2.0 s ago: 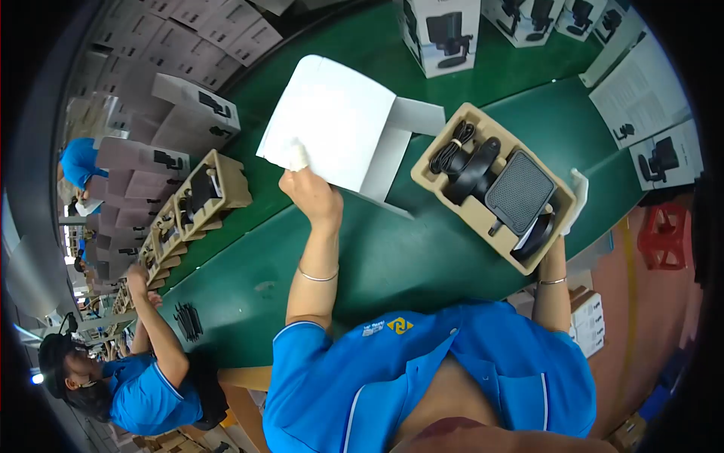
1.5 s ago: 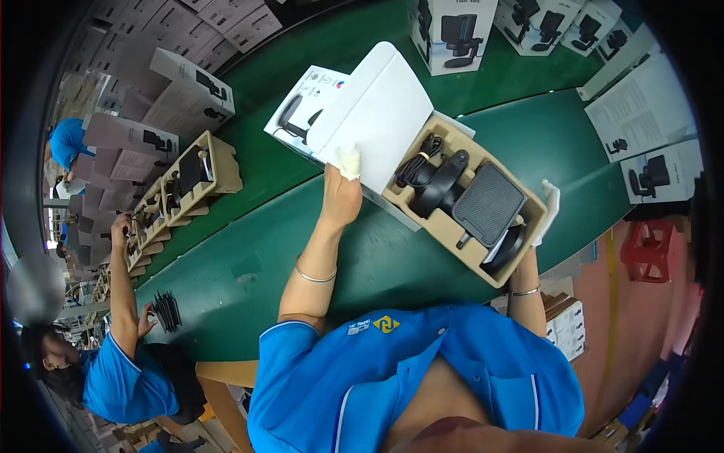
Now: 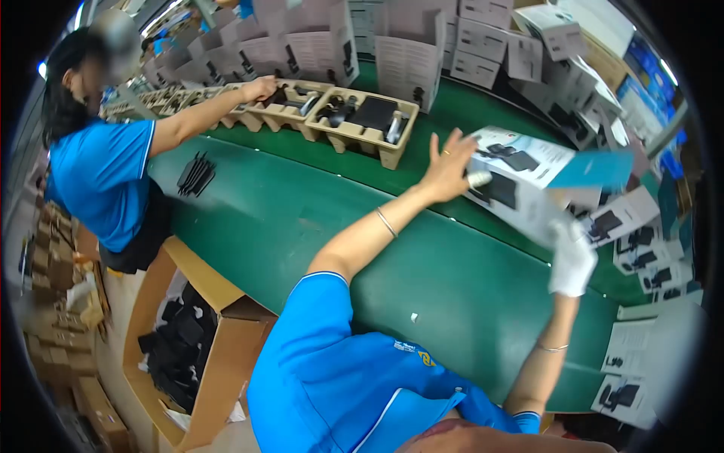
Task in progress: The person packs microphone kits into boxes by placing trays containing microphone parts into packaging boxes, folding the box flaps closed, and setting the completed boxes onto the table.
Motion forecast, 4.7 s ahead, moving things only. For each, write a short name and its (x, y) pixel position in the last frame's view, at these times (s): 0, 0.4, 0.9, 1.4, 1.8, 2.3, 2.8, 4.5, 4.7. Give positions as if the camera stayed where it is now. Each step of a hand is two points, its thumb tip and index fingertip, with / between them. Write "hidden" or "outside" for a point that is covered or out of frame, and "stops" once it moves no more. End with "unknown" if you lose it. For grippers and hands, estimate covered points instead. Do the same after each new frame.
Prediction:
white microphone packaging box: (524, 181) (545, 177) stops
left hand: (483, 177)/(478, 144) (517, 209)/(510, 174) (473, 242)/(483, 222) (463, 242)/(470, 235) (459, 240)/(464, 233) unknown
right hand: (558, 233)/(558, 221) (582, 182)/(585, 165) (497, 221)/(497, 215) (474, 230)/(468, 229) (469, 230)/(463, 227) unknown

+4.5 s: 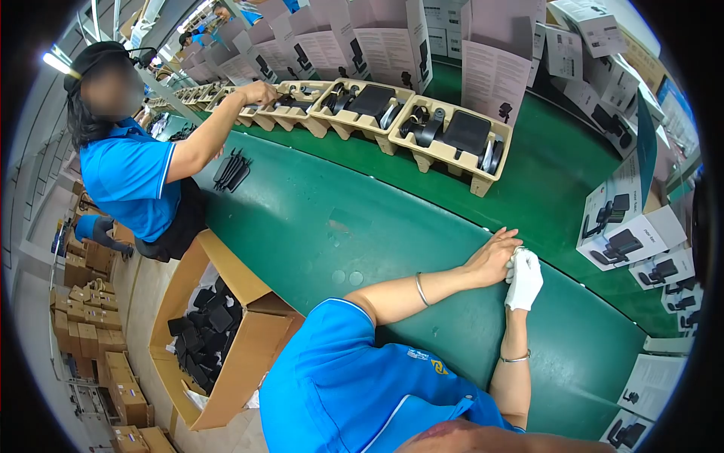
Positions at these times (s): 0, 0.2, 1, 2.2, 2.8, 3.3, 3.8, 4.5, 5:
white microphone packaging box: (493, 82) (493, 82) (493, 82) (496, 78) (485, 148) (505, 189) (534, 222) (524, 213) (514, 197)
beige tray with microphone parts: (451, 134) (451, 134) (451, 134) (462, 151) (529, 340) (512, 359) (512, 362) (519, 318) hidden
left hand: (509, 262)/(517, 251) (507, 260)/(515, 250) (495, 255)/(509, 245) (490, 58)/(496, 37) (445, 185)/(467, 168) (506, 179)/(510, 164) (531, 278)/(544, 258) (513, 293)/(532, 275) (509, 283)/(535, 267)
right hand: (520, 254)/(516, 251) (517, 252)/(514, 250) (507, 237)/(507, 232) (511, 166)/(513, 161) (574, 372)/(573, 355) (551, 411)/(559, 403) (523, 405)/(542, 418) (556, 363)/(551, 354) (511, 258)/(518, 246)

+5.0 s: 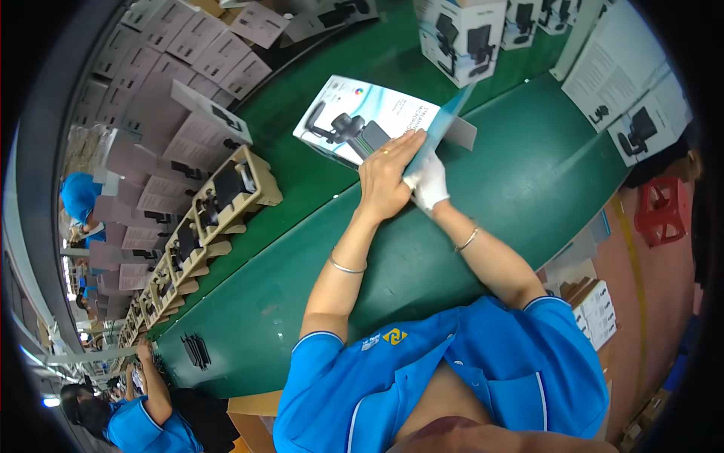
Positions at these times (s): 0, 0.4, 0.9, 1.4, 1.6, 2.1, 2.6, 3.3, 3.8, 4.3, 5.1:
white microphone packaging box: (368, 125) (350, 129) (370, 59) (368, 60) stops
left hand: (427, 172)/(428, 142) (400, 149)/(393, 138) (328, 58)/(334, 42) (365, 166)/(352, 143) (343, 204)/(335, 188) (334, 209)/(328, 194) (332, 212)/(326, 197) unknown
right hand: (414, 157)/(409, 144) (428, 200)/(424, 186) (390, 19)/(386, 13) (409, 69)/(397, 41) (395, 147)/(388, 134) (373, 196)/(369, 191) (366, 201)/(363, 197) (359, 207)/(354, 202) (351, 212)/(347, 206) (344, 217)/(342, 212) (317, 170)/(313, 162)

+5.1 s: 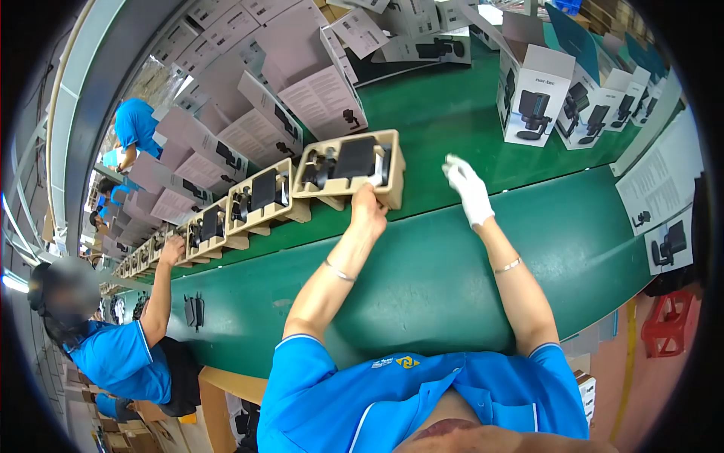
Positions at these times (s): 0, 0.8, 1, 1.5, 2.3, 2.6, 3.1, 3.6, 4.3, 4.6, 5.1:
white microphone packaging box: (325, 104) (324, 104) (306, 111) (387, 160) (384, 173) (386, 167) (381, 170) (380, 179) (369, 184) (381, 178) (400, 178)
beige tray with microphone parts: (347, 166) (477, 180) (477, 199) (489, 257) (463, 257) (465, 256) (452, 259) (458, 267) (444, 236) (438, 239) (419, 226)
left hand: (384, 185)/(393, 181) (311, 93)/(291, 70) (261, 104)/(236, 96) (358, 165)/(365, 159) (372, 202)/(383, 188) (381, 205)/(390, 189) (390, 212)/(397, 191) (398, 228)/(399, 205) (381, 211)/(386, 197) (391, 226)/(399, 210) (393, 216)/(397, 207)
right hand: (453, 172)/(446, 164) (541, 192)/(531, 181) (543, 205)/(534, 193) (552, 274)/(546, 260) (533, 267)/(524, 267) (530, 255)/(520, 255) (437, 234)/(440, 219) (510, 303)/(505, 293) (498, 278)/(484, 285) (467, 266)/(453, 266) (410, 295)/(408, 273)

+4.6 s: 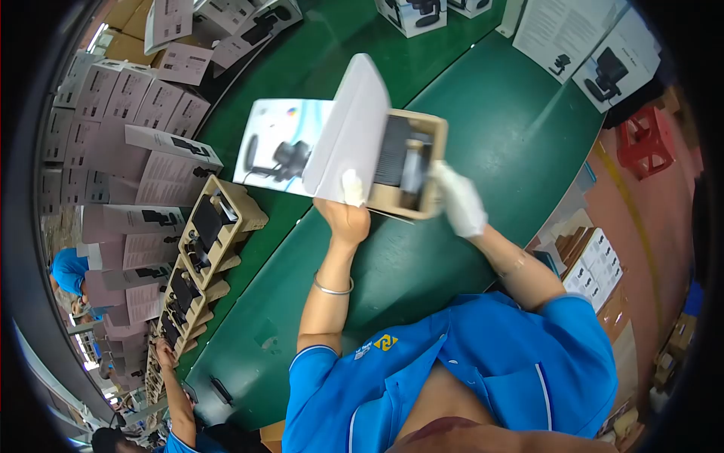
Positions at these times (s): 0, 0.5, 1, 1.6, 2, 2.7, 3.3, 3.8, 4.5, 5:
white microphone packaging box: (303, 145) (319, 135) (311, 57) (338, 45) stops
white microphone packaging box: (173, 168) (173, 168) (173, 168) (173, 168) (173, 168) (174, 204) (274, 191) (272, 195) (279, 180) (277, 170)
beige tray with microphone parts: (390, 162) (364, 162) (247, 43) hidden hidden hidden hidden hidden hidden hidden
beige tray with microphone parts: (210, 224) (210, 224) (210, 224) (214, 223) (217, 233) (352, 185) (388, 219) (418, 249) (451, 242) (426, 250)
left hand: (340, 175)/(338, 158) (336, 166)/(334, 157) (213, 83)/(230, 64) (194, 212)/(190, 209) (195, 220)/(189, 210) (133, 248)/(116, 257) (246, 234)/(245, 211) (265, 240)/(258, 217) (235, 234)/(237, 206) (216, 219)/(227, 185)
right hand: (433, 169)/(419, 178) (397, 229)/(383, 210) (293, 44)/(279, 38) (247, 176)/(245, 166) (214, 177)/(212, 178) (407, 134)/(384, 129) unknown

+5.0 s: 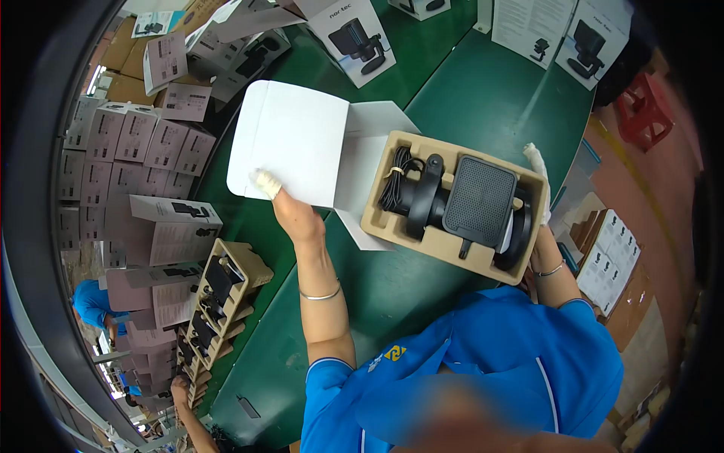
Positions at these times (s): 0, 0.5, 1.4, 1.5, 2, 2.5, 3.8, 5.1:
white microphone packaging box: (308, 153) (315, 166) (299, 166) (298, 166) (294, 164) (291, 169) (293, 151) (299, 89)
beige tray with microphone parts: (454, 206) (443, 192) (422, 170) (412, 174) (399, 182) (393, 180) (320, 130) hidden
left hand: (262, 175)/(267, 155) (296, 195)/(301, 176) (276, 193)/(282, 171) (283, 195)/(288, 175) (329, 182)/(329, 170) (325, 186)/(323, 175) (263, 134)/(288, 145) (334, 221)/(319, 202)
right hand: (529, 138)/(503, 126) (507, 136)/(486, 122) (481, 117)/(462, 114) (476, 116)/(458, 113) (456, 212)/(446, 203) (434, 117)/(418, 123) (373, 140)/(359, 137) (329, 174)/(328, 163)

